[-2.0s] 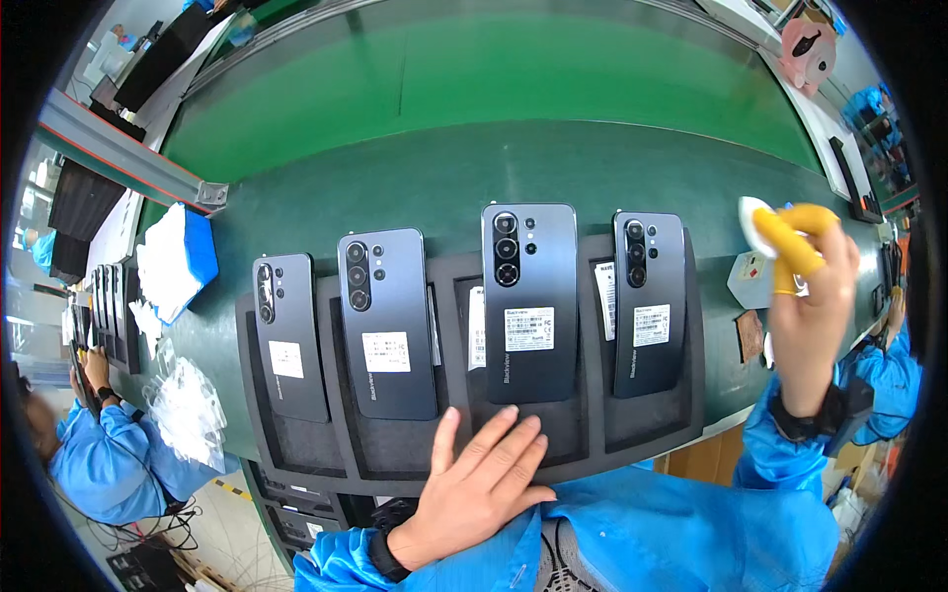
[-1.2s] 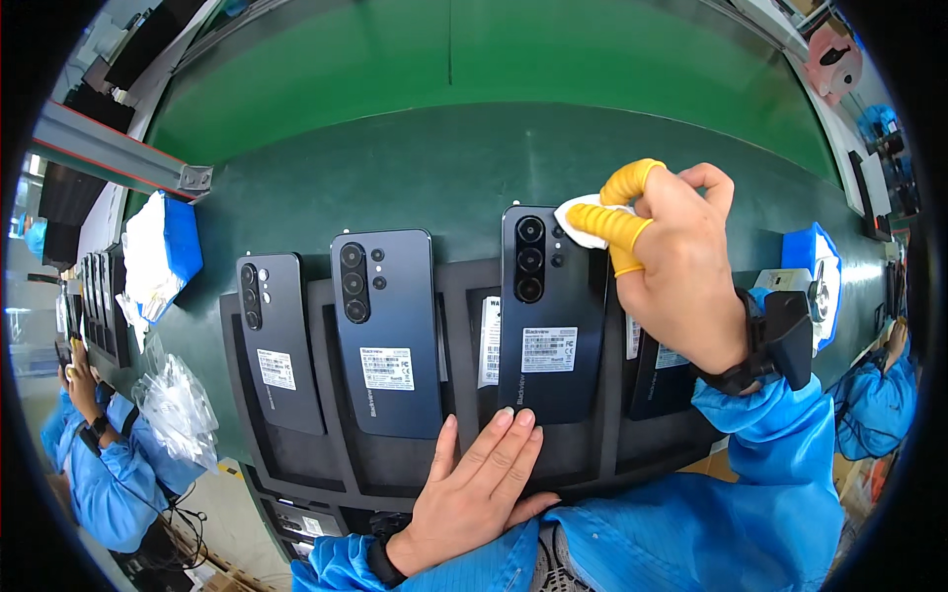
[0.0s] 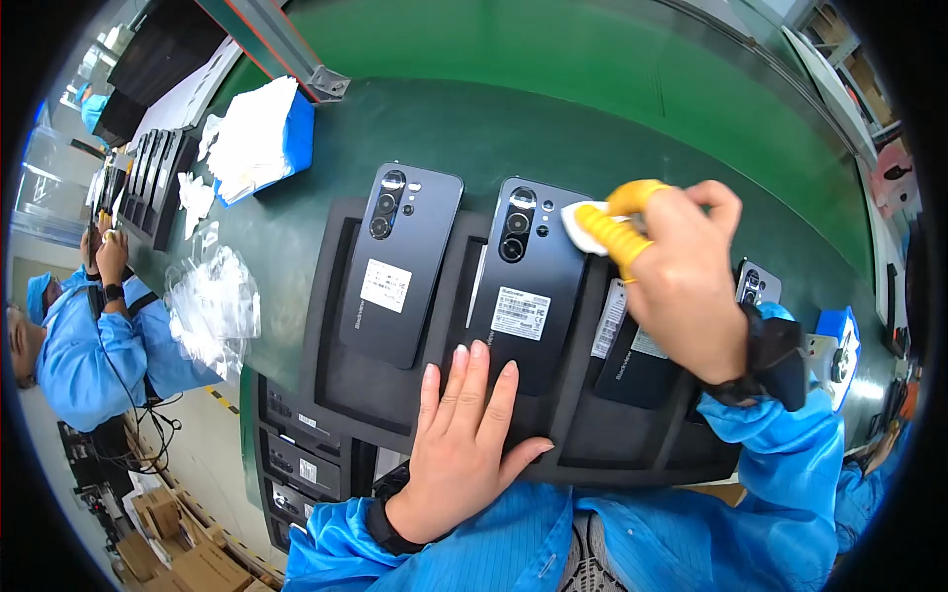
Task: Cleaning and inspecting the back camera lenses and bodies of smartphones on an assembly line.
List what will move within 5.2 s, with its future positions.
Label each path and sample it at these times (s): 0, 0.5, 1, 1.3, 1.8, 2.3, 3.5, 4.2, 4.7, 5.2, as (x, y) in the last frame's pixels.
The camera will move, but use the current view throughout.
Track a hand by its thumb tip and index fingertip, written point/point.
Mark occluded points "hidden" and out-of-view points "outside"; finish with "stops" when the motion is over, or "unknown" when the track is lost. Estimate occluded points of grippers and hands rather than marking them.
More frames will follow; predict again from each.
white cleaning wipe: (581, 226) (525, 222) (527, 234) (517, 256) (534, 275) (531, 184) (540, 263) (514, 229) (566, 170) (558, 176)
left hand: (543, 448)/(506, 367) (533, 432)/(511, 371) (531, 436)/(513, 371) (536, 427)/(524, 363) stops
right hand: (618, 250)/(598, 226) (557, 251)/(542, 232) (578, 248)/(539, 228) (568, 276)/(530, 254) (579, 294)/(542, 272) (571, 199)/(550, 179) (589, 265)/(544, 255) (547, 268)/(544, 262) (590, 198)/(589, 186) (580, 200)/(590, 198)

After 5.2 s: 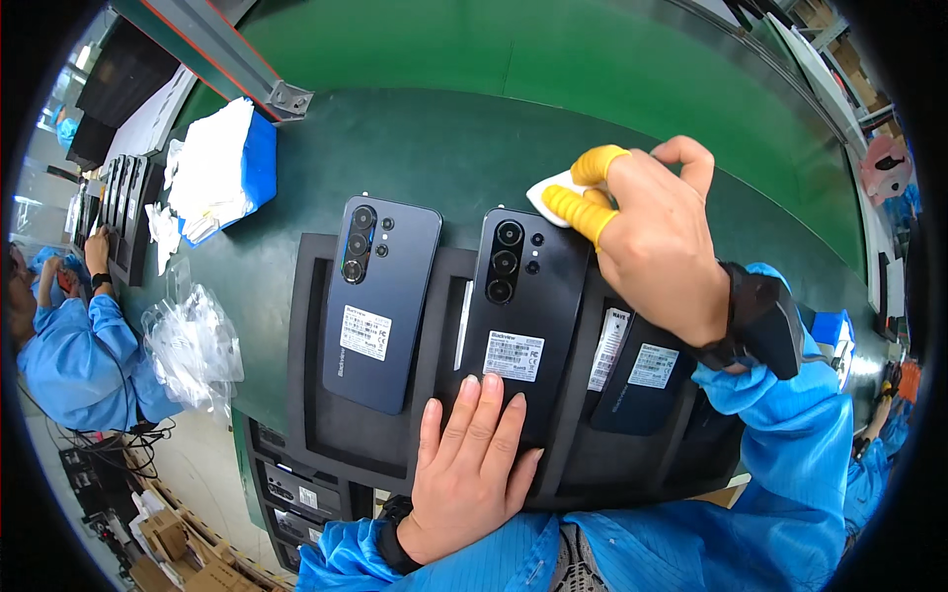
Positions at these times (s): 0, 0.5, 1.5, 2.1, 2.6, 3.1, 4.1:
white cleaning wipe: (548, 200) (551, 201) (534, 231) (564, 237) (526, 222) (485, 241) (530, 209)
right hand: (574, 227)/(584, 224) (567, 230)/(579, 225) (560, 261)/(570, 258) (614, 252)/(569, 238) (570, 227)/(527, 210) (538, 240)/(492, 242) (559, 241)/(557, 231)

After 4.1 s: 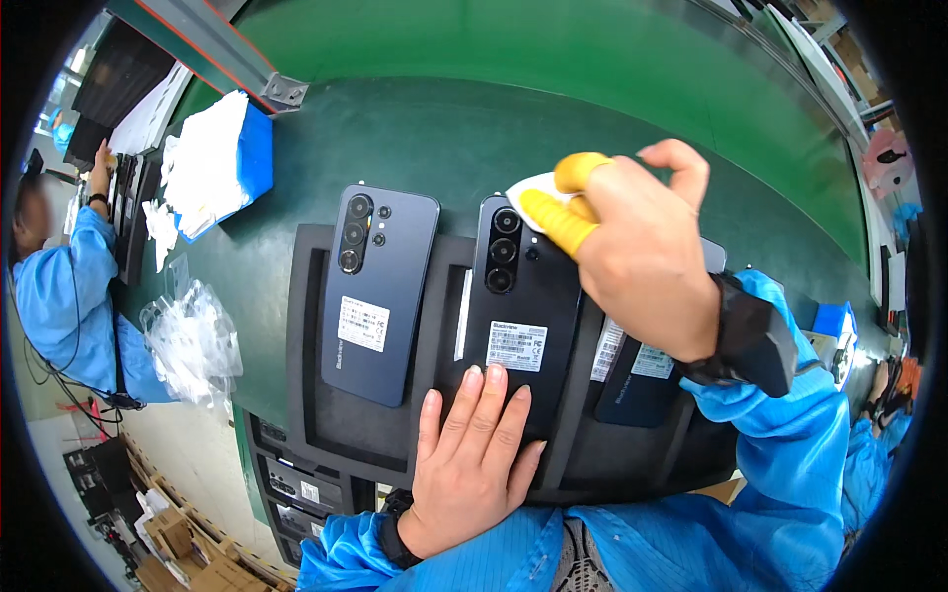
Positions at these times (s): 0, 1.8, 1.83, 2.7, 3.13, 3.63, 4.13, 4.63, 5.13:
white cleaning wipe: (529, 197) (649, 242) (676, 244) (840, 372) (837, 261) (436, 254) (422, 239) (427, 250) (470, 286)
black foam tray of four smartphones: (576, 367) (576, 367) (576, 367) (611, 361) (635, 384) stops
left hand: (528, 450)/(522, 393) (530, 446)/(526, 400) (530, 447)/(526, 405) (552, 490)/(563, 469) (550, 491)/(552, 465) (516, 436)/(476, 378) stops
right hand: (558, 229)/(556, 219) (697, 271)/(660, 246) (722, 272)/(688, 243) (837, 395)/(840, 373) (850, 299)/(849, 262) (481, 294)/(465, 269) (465, 274)/(462, 257) (484, 264)/(434, 253) (520, 299)/(503, 289)

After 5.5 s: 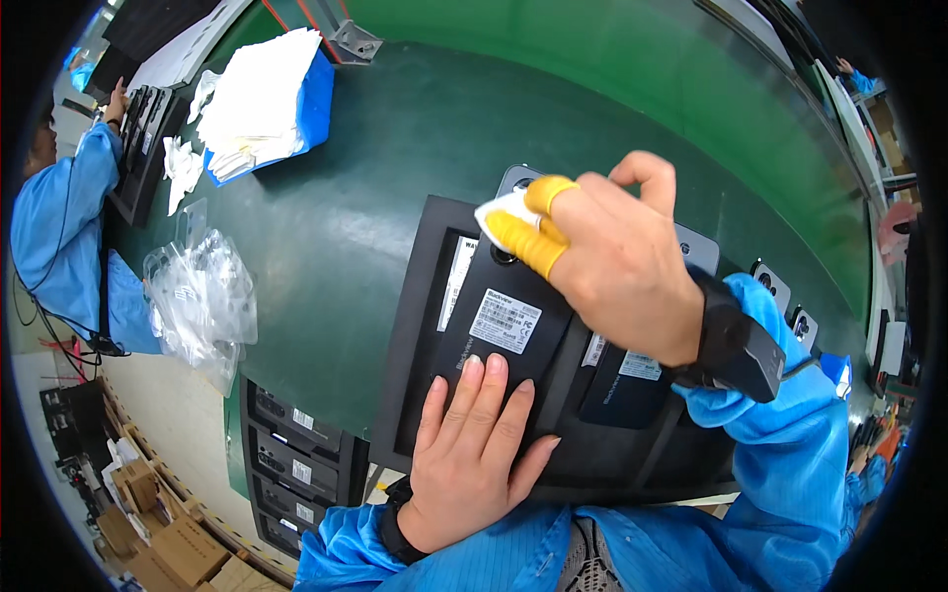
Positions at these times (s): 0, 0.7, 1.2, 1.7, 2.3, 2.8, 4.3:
white cleaning wipe: (499, 216) (533, 242) (519, 214) (511, 165) (548, 156) (541, 232) (499, 225)
right hand: (538, 247)/(534, 232) (557, 305)/(537, 272) (544, 233)/(522, 212) (531, 200)/(538, 198) (576, 176)/(565, 157) (594, 261)/(558, 239) (544, 215)/(495, 220)

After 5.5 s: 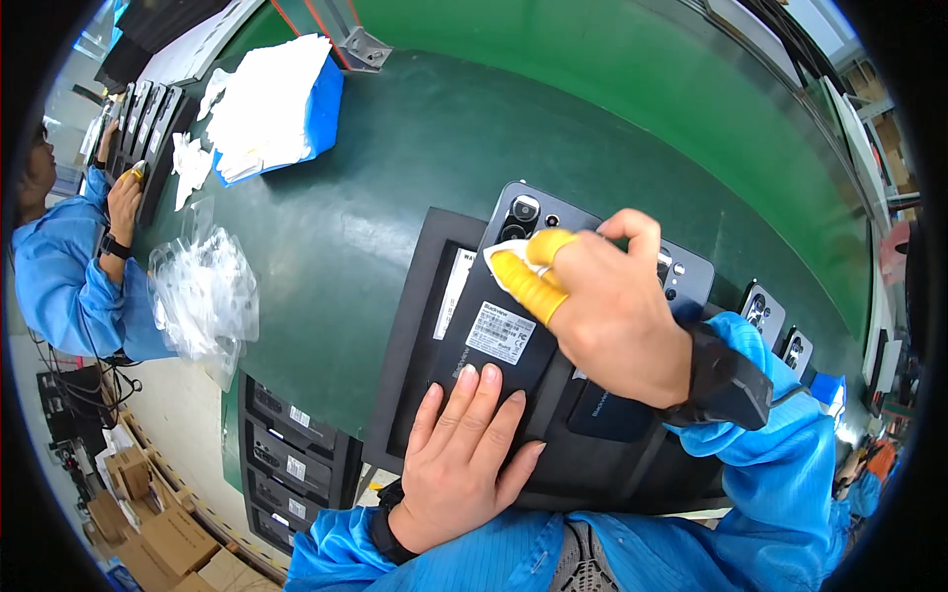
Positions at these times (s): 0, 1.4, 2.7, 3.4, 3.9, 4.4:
white cleaning wipe: (504, 258) (537, 199) (519, 194) (548, 262) (551, 225) (589, 246)
right hand: (548, 299)/(516, 274) (566, 262)/(548, 229) (555, 235)/(545, 223) (575, 302)/(572, 284) (574, 250)/(574, 227) (615, 268)/(599, 249)

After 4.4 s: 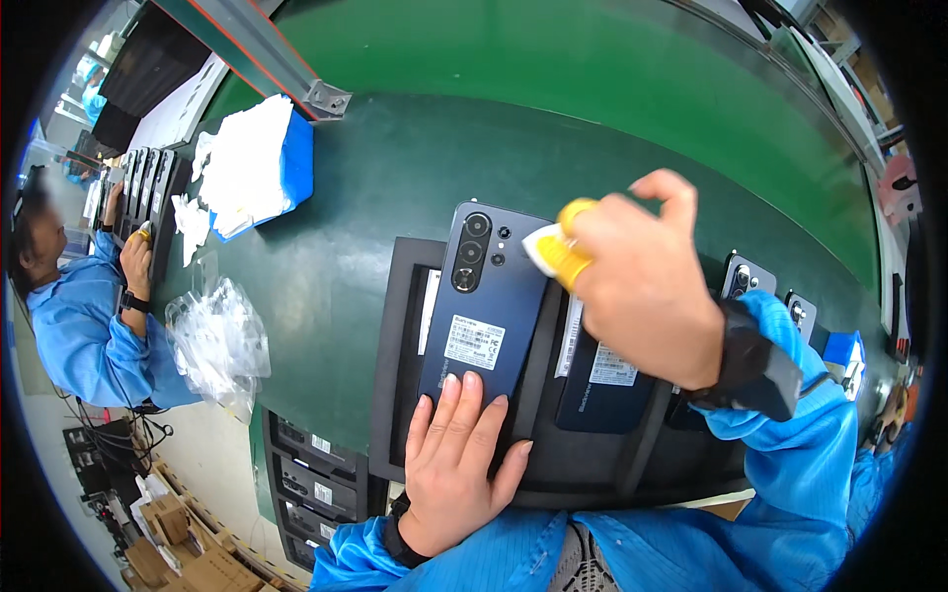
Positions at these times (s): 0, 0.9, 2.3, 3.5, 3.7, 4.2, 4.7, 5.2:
white cleaning wipe: (541, 247) (493, 239) (793, 426) (798, 436) stops
black foam tray of four smartphones: (656, 400) (656, 400) (638, 385) (618, 399) (616, 397) (613, 382) (525, 345) (618, 392)
right hand: (576, 264)/(557, 248) (528, 266)/(535, 267) (779, 444)/(793, 424) (762, 446)/(779, 430) stops

